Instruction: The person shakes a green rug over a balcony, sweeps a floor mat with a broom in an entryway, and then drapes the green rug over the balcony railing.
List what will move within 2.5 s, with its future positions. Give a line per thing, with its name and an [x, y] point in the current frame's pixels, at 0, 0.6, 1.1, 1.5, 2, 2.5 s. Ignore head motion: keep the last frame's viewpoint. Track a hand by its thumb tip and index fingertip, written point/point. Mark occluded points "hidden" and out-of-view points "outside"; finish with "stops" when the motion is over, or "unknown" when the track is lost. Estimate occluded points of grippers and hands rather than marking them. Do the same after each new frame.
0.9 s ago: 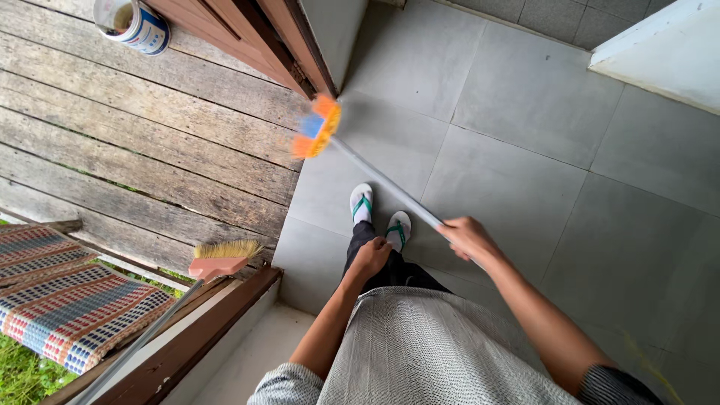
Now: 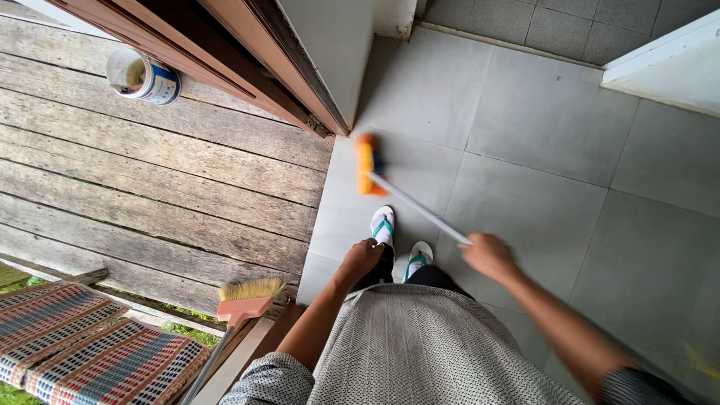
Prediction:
orange and blue broom with silver handle: [425, 211] [497, 180] [538, 132] [388, 162] [518, 64] [489, 75]
left hand: [382, 244]/[376, 242] [397, 224]/[392, 222] [422, 207]/[414, 206] [412, 220]/[405, 222] [427, 182]/[419, 184] [413, 196]/[405, 198]
right hand: [463, 247]/[471, 250] [569, 209]/[571, 202] [573, 145]/[585, 142] [442, 168]/[456, 173] [578, 56]/[585, 53] [499, 76]/[503, 76]

